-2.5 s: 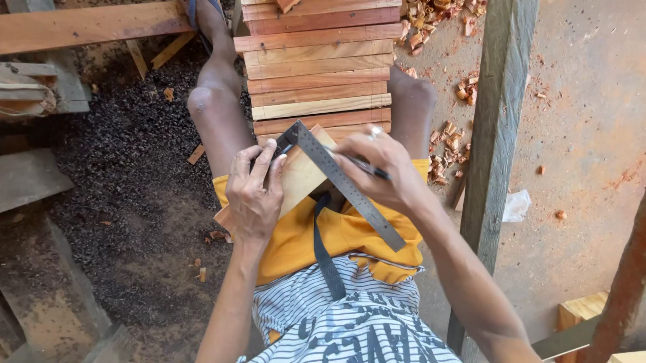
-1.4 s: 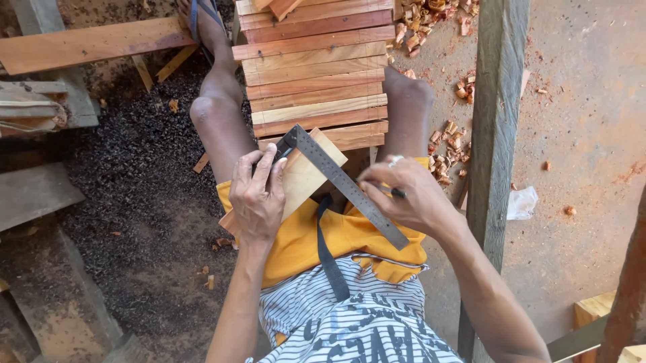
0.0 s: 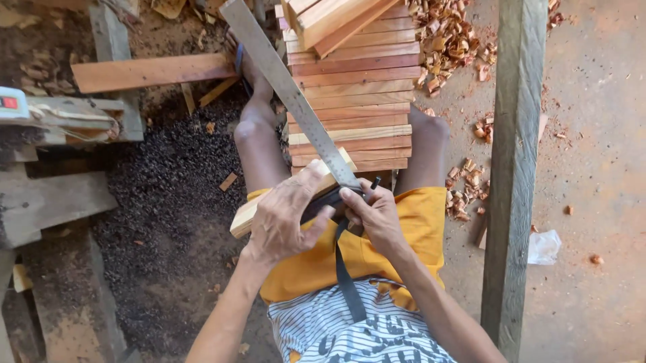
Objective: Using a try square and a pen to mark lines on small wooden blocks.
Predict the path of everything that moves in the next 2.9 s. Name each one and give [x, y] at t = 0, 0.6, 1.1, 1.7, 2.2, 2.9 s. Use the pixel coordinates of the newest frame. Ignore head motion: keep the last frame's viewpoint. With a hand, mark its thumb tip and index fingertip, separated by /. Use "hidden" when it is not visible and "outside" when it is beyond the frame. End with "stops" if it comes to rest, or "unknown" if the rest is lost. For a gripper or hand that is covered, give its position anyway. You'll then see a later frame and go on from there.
steel try square with black handle: [313, 131] [310, 124] [312, 125] [313, 126] [310, 121] [350, 126]
pen with black cap: [369, 192] [370, 191] [372, 192] [372, 194] [386, 190] hidden
pale wooden block: [288, 194] [288, 187] [288, 188] [288, 189] [289, 189] [318, 174]
left hand: [324, 205]/[319, 167] [319, 206]/[333, 182] [320, 206]/[333, 183] [319, 208]/[333, 182] [320, 205]/[331, 179] [305, 205]/[303, 170]
right hand: [345, 193]/[341, 193] [340, 195]/[340, 198] [342, 197]/[339, 196] [343, 198]/[341, 196] [378, 181]/[374, 171] [357, 190]/[355, 195]

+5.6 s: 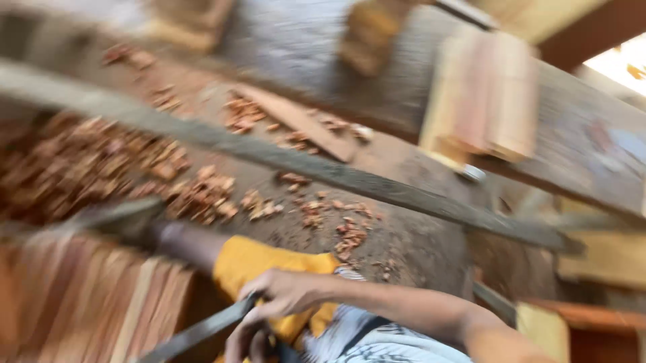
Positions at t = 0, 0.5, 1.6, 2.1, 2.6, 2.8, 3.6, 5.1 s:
steel try square with black handle: [207, 328] [198, 337] [221, 271] [278, 192] [247, 190] [198, 209] [200, 207] [235, 206]
pen with black cap: hidden [264, 281] [321, 220] [345, 193] [318, 194] [282, 213] [273, 209] [274, 225]
left hand: [262, 341]/[254, 327] outside unknown
right hand: [248, 321]/[241, 311] [256, 317]/[257, 315] [284, 267]/[282, 264] [324, 208]/[321, 205] [295, 210]/[294, 210] [259, 230]/[259, 231] [256, 224]/[252, 224] [262, 240]/[260, 230]

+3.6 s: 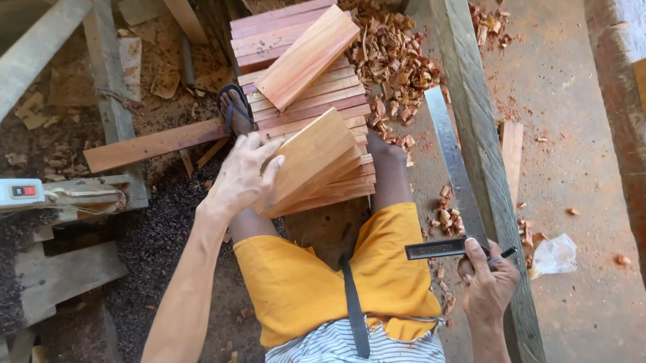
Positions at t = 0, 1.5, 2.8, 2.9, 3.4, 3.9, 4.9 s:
steel try square with black handle: [461, 192] [485, 222] [467, 228] [464, 243] [449, 255] [448, 232] [316, 162]
pen with black cap: [502, 256] [488, 263] [462, 279] [458, 285] [458, 279] [450, 274] [389, 193]
tan wooden block with a knot: [304, 158] [334, 219] [307, 204] [308, 195] [309, 180] [298, 189] [290, 174]
tan wooden block: [315, 179] hidden hidden hidden [315, 196] [308, 192] [296, 186]
left hand: [285, 162]/[283, 140] [347, 231]/[353, 226] [286, 212]/[288, 193] [283, 205]/[277, 185] [311, 211]/[293, 162] [298, 212]/[302, 191] [287, 164]/[281, 148]
right hand: [473, 244]/[468, 240] [464, 256]/[469, 250] [441, 275]/[451, 254] [434, 273]/[443, 255] [432, 262]/[442, 248] [429, 263]/[433, 242] [366, 191]/[369, 195]

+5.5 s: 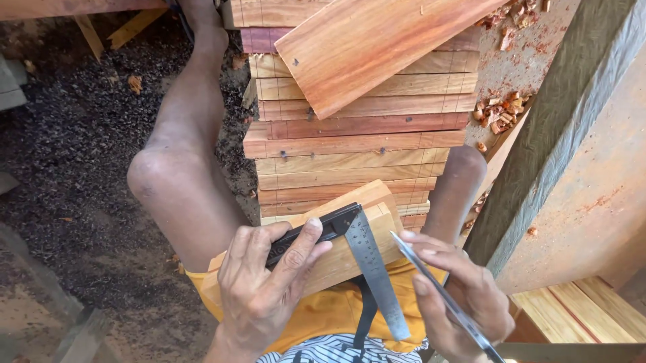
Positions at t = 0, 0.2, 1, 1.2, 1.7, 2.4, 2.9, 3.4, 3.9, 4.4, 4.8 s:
steel try square with black handle: [365, 250] [364, 250] [370, 258] [369, 269] [478, 312] [411, 237] [450, 243] [330, 221] [330, 207] [328, 208] [321, 211]
pen with black cap: [446, 298] [435, 295] [442, 325] [471, 346] outside [435, 334] [461, 346] [363, 260] [369, 264] [406, 270] [396, 263]
tan wooden block with a knot: [318, 259] [317, 259] [318, 265] [315, 268] [305, 303] [308, 301] [296, 305] [292, 314] [289, 283] [286, 278] [274, 289]
left hand: [325, 249]/[317, 219] [324, 250]/[318, 219] [325, 250]/[319, 223] [323, 256]/[315, 231] outside/[388, 344] [337, 333]/[325, 285] [262, 323]/[278, 277] [342, 324]/[349, 278] [325, 289]/[348, 268] [325, 285]/[345, 264] [321, 292]/[343, 272]
right hand: [423, 271]/[432, 254] [402, 261]/[411, 249] [407, 289]/[410, 278] [439, 312]/[434, 301] [456, 360]/[456, 333] [402, 331]/[394, 307] [426, 337]/[419, 318] [341, 274]/[330, 266] [346, 266]/[338, 265] [382, 275]/[365, 267] [382, 255]/[375, 241]

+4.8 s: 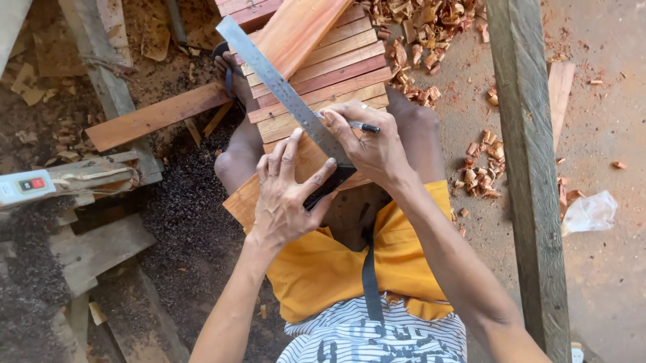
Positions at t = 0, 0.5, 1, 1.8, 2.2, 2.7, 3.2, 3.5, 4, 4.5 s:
steel try square with black handle: [303, 115] [310, 121] [417, 115] [299, 136] [297, 136] [297, 138] [410, 117] [508, 133] [464, 138] [446, 166]
pen with black cap: [352, 124] [370, 153] [458, 167] [360, 189] [390, 182] [395, 215] [448, 168] [534, 190] [498, 200] [491, 221]
tan wooden block with a knot: [288, 179] [293, 179] [290, 162] [287, 202] [284, 200] [285, 201] [283, 168] [278, 190] [290, 190] [315, 189]
left hand: [330, 194]/[333, 161] [333, 197]/[332, 158] [294, 175]/[282, 144] [323, 219]/[329, 196] [321, 216]/[328, 193] [324, 216]/[328, 192] [276, 191]/[268, 181] [265, 203]/[275, 193] [305, 212]/[293, 199] [306, 212]/[327, 199]
right hand: [336, 115]/[331, 109] [360, 158]/[362, 160] [431, 173]/[431, 182] [346, 197]/[339, 196] [380, 186]/[369, 190] [385, 208]/[379, 201] [425, 174]/[419, 181] [505, 184]/[495, 192] [473, 197]/[464, 209] [461, 214]/[463, 193]

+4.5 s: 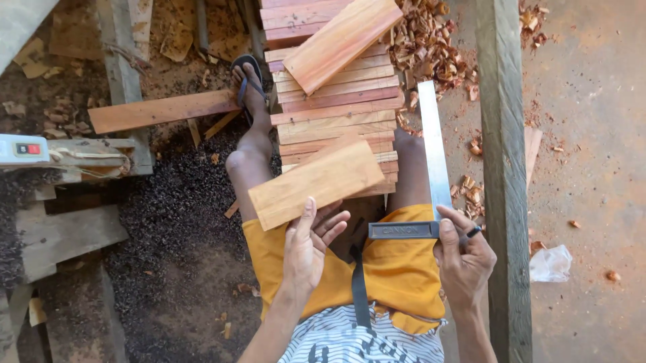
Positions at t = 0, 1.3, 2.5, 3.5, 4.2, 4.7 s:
steel try square with black handle: [437, 182] [337, 152] [338, 145] [328, 143] [329, 142] [450, 227]
pen with black cap: [470, 234] [370, 212] [374, 207] [401, 176] [364, 189] [465, 243]
left hand: [304, 203]/[324, 198] [342, 224]/[355, 190] [343, 214]/[352, 187] [335, 214]/[343, 189] [336, 220]/[339, 186] [301, 194]/[295, 174]
right hand: [445, 224]/[448, 208] [354, 200]/[350, 199] [359, 198]/[351, 195] [398, 159]/[385, 157] [359, 192]/[355, 199] [440, 234]/[442, 220]

